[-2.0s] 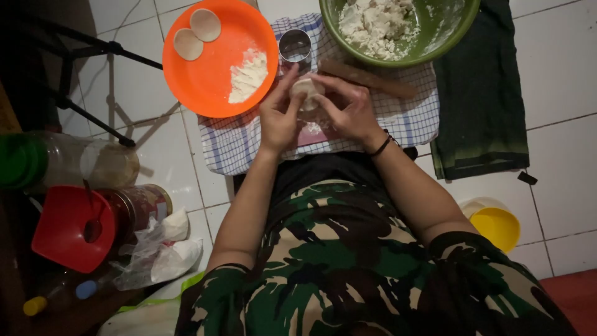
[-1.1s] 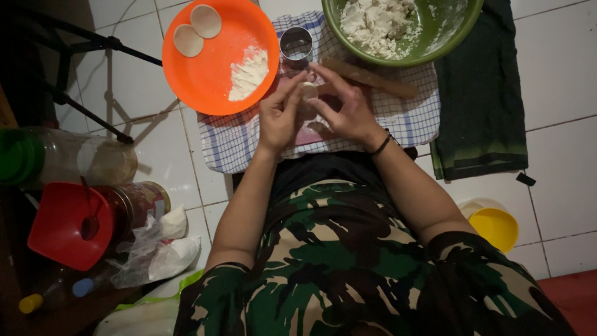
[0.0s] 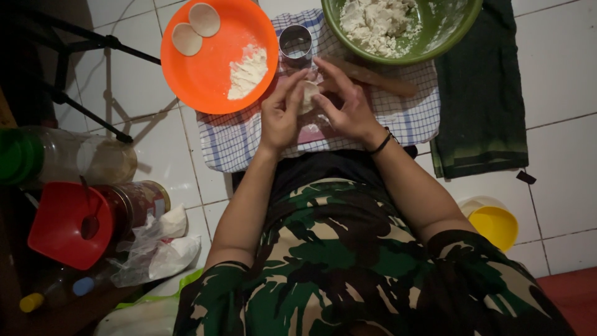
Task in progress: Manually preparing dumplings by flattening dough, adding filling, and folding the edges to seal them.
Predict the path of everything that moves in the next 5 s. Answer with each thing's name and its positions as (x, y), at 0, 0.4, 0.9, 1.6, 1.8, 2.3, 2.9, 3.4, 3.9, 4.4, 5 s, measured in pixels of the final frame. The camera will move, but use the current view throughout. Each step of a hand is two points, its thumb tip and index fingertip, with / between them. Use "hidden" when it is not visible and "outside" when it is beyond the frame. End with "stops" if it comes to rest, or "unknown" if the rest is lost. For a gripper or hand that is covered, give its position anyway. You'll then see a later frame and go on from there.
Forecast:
left hand: (302, 91)/(307, 72) (302, 91)/(304, 70) (300, 91)/(298, 82) (301, 90)/(304, 66) (305, 91)/(309, 72) (297, 87)/(298, 61) (311, 92)/(313, 76) (309, 97)/(305, 82) (315, 100)/(307, 86) stops
right hand: (314, 100)/(315, 57) (317, 100)/(318, 56) (316, 101)/(318, 58) (317, 98)/(321, 54) (314, 100)/(317, 54) (316, 96)/(325, 52) (315, 99)/(317, 55) (317, 104)/(317, 59) (308, 108)/(312, 68) (321, 105)/(316, 68) (318, 108)/(310, 68)

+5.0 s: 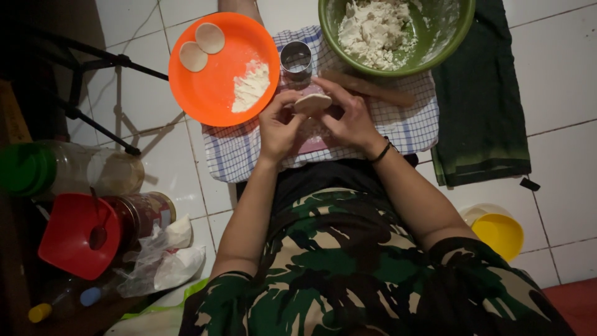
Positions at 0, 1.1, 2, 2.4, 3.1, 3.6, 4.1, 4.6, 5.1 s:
round flat dough wrapper: (312, 104) (300, 109) (302, 104) (305, 106) (309, 106) (310, 111) (309, 112) (309, 112) (304, 110)
left hand: (309, 111)/(303, 95) (305, 107)/(302, 105) (306, 103)/(292, 85) (307, 105)/(295, 89) (304, 101)/(298, 85) (306, 104)/(305, 89) (301, 101)/(309, 92) (307, 105)/(309, 93) (305, 107)/(304, 89)
right hand: (315, 115)/(306, 77) (314, 114)/(310, 83) (312, 114)/(314, 79) (306, 116)/(307, 81) (307, 114)/(309, 79) (307, 118)/(305, 85) (306, 118)/(304, 82) (310, 115)/(310, 76) (315, 114)/(316, 70)

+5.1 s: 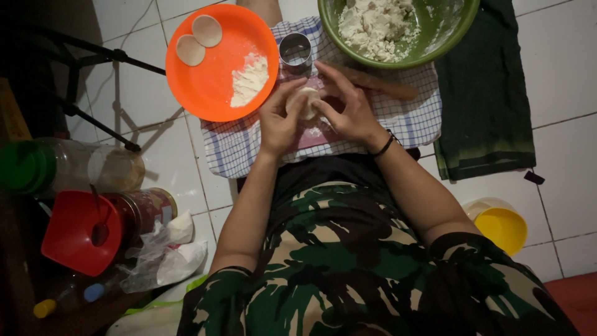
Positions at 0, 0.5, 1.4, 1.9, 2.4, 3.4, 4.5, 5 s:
right hand: (316, 107)/(317, 61) (315, 109)/(319, 60) (309, 114)/(310, 69) (310, 111)/(309, 67) (307, 116)/(305, 72) (307, 114)/(303, 71) (309, 112)/(311, 68) (306, 116)/(306, 70)

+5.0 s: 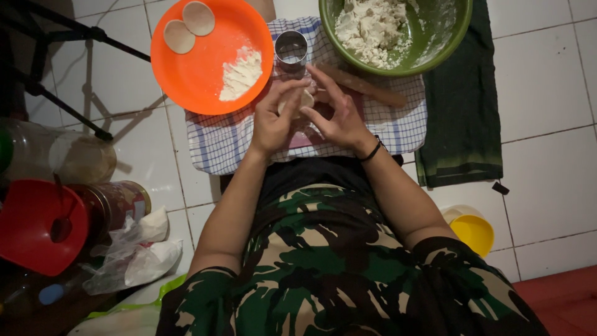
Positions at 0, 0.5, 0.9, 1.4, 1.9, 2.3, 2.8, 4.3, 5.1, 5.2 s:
left hand: (300, 95)/(307, 83) (297, 96)/(296, 74) (295, 94)/(294, 72) (298, 96)/(293, 78) (298, 95)/(299, 79) (301, 98)/(305, 82) (298, 94)/(297, 83) (299, 95)/(305, 82) (297, 93)/(300, 79) (299, 95)/(297, 73)
right hand: (298, 112)/(302, 65) (308, 109)/(312, 62) (306, 109)/(311, 63) (310, 104)/(319, 58) (304, 106)/(315, 58) (307, 111)/(310, 62) (306, 109)/(313, 59) (299, 118)/(304, 63) (305, 109)/(310, 60) (305, 107)/(312, 57)

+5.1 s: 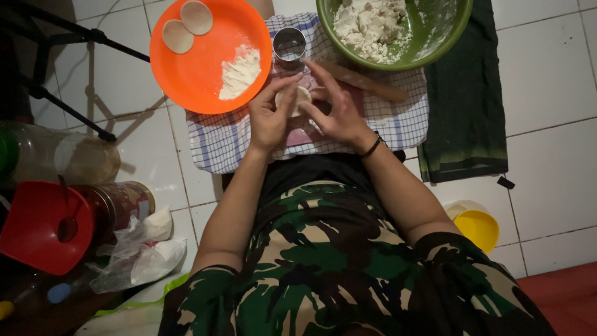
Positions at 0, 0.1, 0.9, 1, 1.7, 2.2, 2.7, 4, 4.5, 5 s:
round flat dough wrapper: (294, 101) (295, 100) (293, 100) (295, 102) (296, 102) (295, 101) (294, 99) (296, 98) (296, 91) (297, 87)
left hand: (296, 92)/(299, 78) (298, 94)/(296, 72) (300, 97)/(301, 77) (299, 96)/(301, 80) (298, 95)/(300, 81) (296, 93)/(300, 80) (289, 88)/(296, 76) (279, 86)/(281, 56) (282, 86)/(278, 55) (286, 87)/(287, 63)
right hand: (304, 108)/(308, 58) (305, 106)/(310, 56) (306, 110)/(307, 59) (305, 112)/(305, 60) (306, 104)/(309, 58) (305, 105)/(309, 58) (306, 109)/(307, 59) (309, 101)/(315, 55) (310, 98)/(319, 53) (310, 95)/(320, 54)

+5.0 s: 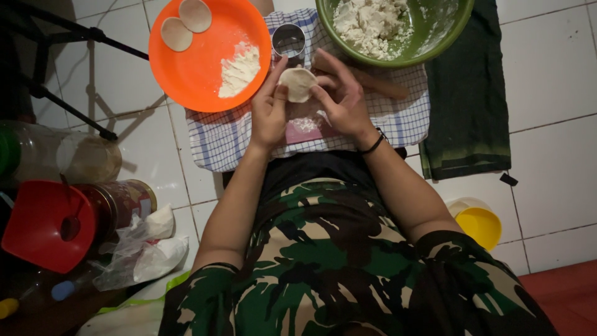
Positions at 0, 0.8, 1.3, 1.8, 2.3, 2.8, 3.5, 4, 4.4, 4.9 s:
round flat dough wrapper: (298, 85) (299, 88) (302, 82) (297, 85) (297, 91) (303, 101) (305, 101) (300, 100) (299, 99) (296, 96)
left hand: (286, 85)/(287, 61) (295, 90)/(298, 64) (300, 99)/(300, 79) (302, 90)/(298, 70) (299, 91)/(297, 85) (305, 95)/(304, 90) (300, 90)/(301, 88) (302, 96)/(299, 92) (308, 100)/(302, 92) (306, 99)/(295, 88)
right hand: (311, 92)/(320, 52) (303, 99)/(307, 83) (306, 105)/(311, 70) (307, 90)/(310, 79) (309, 94)/(310, 90) (307, 98)/(308, 96) (304, 98)/(306, 85) (298, 112)/(301, 76) (307, 107)/(298, 73) (306, 108)/(302, 68)

